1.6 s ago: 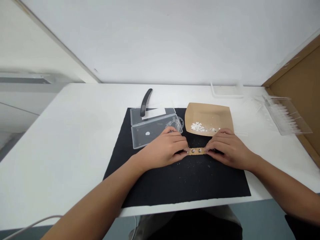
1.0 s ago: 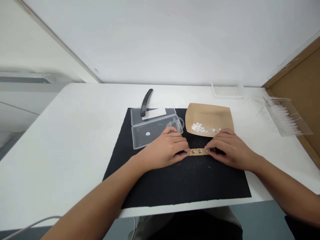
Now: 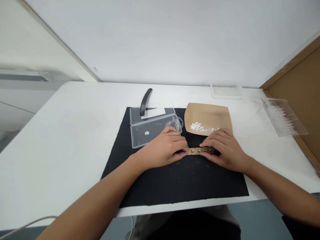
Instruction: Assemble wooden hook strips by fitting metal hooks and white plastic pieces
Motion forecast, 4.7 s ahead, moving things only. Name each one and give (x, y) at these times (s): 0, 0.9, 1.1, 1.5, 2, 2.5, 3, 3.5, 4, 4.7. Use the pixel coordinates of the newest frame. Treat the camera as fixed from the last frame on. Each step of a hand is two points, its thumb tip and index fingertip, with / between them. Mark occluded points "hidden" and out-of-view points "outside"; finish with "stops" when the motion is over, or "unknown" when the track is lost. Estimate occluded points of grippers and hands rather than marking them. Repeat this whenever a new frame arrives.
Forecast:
right hand: (203, 152)/(202, 147) (202, 154)/(195, 150) (202, 155)/(194, 151) (203, 155)/(194, 150) (206, 154)/(196, 148) (209, 151)/(202, 151) (211, 147)/(205, 147) (212, 146)/(207, 147) (216, 143)/(212, 144) (217, 142)/(212, 143)

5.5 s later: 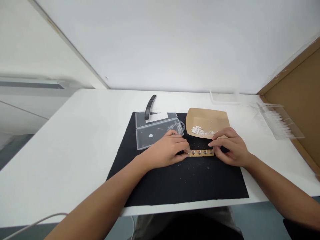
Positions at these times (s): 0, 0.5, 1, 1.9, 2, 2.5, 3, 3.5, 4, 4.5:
right hand: (215, 146)/(210, 145) (213, 150)/(207, 150) (213, 148)/(208, 144) (207, 152)/(207, 151) (207, 152)/(207, 151) (208, 151)/(209, 153) (207, 151)/(208, 151) (208, 150)/(209, 152) (209, 148)/(208, 149) (208, 149)/(208, 150)

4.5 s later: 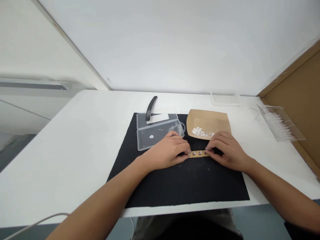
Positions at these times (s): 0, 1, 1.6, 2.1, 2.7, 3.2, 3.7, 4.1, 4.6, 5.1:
left hand: (189, 155)/(189, 156) (189, 155)/(189, 156) (189, 155)/(189, 156) (188, 155)/(189, 156) (189, 154)/(189, 156) (189, 155)/(189, 156) (193, 154)/(189, 152) (191, 152)/(188, 152) (189, 148)/(189, 144) (190, 149)/(187, 148)
right hand: (209, 150)/(209, 151) (210, 153)/(211, 157) (210, 152)/(212, 155) (210, 153)/(215, 157) (210, 154)/(213, 157) (210, 155)/(216, 159) (211, 162)/(221, 168) (210, 158)/(219, 165) (210, 159)/(219, 165) (209, 159)/(216, 164)

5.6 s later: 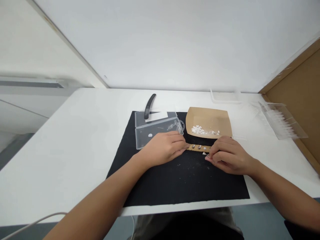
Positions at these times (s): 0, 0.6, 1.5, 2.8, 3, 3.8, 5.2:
small metal hook with white tip: (206, 155) (206, 153) (205, 156) (201, 159) (201, 158) (214, 154) hidden
left hand: (186, 148)/(187, 147) (187, 146)/(186, 145) (192, 151)/(193, 147) (199, 163)/(201, 161) (197, 161)/(201, 159) (189, 144)/(192, 144) (187, 142)/(196, 138)
right hand: (210, 158)/(216, 163) (210, 157)/(214, 161) (210, 160)/(217, 166) (206, 160)/(206, 157) (205, 159)/(206, 158) (214, 155)/(218, 156) (224, 128)/(220, 125)

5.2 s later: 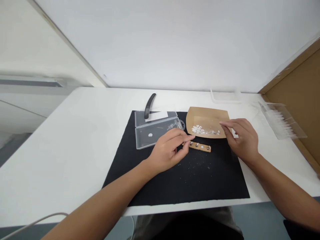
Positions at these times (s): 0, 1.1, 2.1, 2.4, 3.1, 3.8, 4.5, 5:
wooden strip with metal studs: (198, 146) (198, 146) (197, 146) (198, 148) (199, 153) stops
small metal hook with white tip: hidden (203, 161) (213, 145) (211, 146) (206, 151) stops
left hand: (188, 142)/(196, 138) (201, 165)/(202, 164) (192, 150)/(194, 140) (192, 149)/(194, 142) (196, 157)/(195, 150) stops
right hand: (224, 128)/(220, 124) (206, 162)/(204, 158) (214, 145)/(216, 144) (213, 146)/(213, 144) (208, 152)/(207, 149) (209, 153)/(207, 151) (208, 153)/(206, 151) (202, 156)/(202, 149)

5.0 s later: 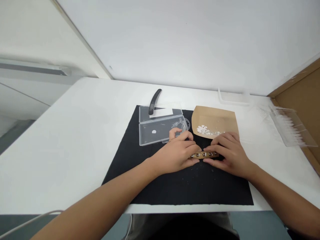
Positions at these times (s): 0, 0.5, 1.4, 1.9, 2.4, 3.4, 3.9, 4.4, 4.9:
small metal hook with white tip: (210, 154) (207, 156) (213, 177) (213, 178) (213, 171) (212, 171) (211, 166) (210, 164) (210, 163)
left hand: (199, 158)/(199, 152) (199, 158)/(197, 153) (213, 182)/(216, 175) (214, 181)/(214, 177) (212, 172)/(212, 172) (212, 172)/(209, 174) (199, 146)/(194, 155) (200, 151)/(193, 155) (198, 148)/(191, 150)
right hand: (206, 157)/(207, 150) (208, 153)/(208, 154) (212, 182)/(214, 181) (213, 188)/(213, 181) (213, 177)/(213, 176) (214, 173)/(212, 172) (214, 167)/(211, 166) (215, 165)/(211, 163) (214, 165)/(211, 161)

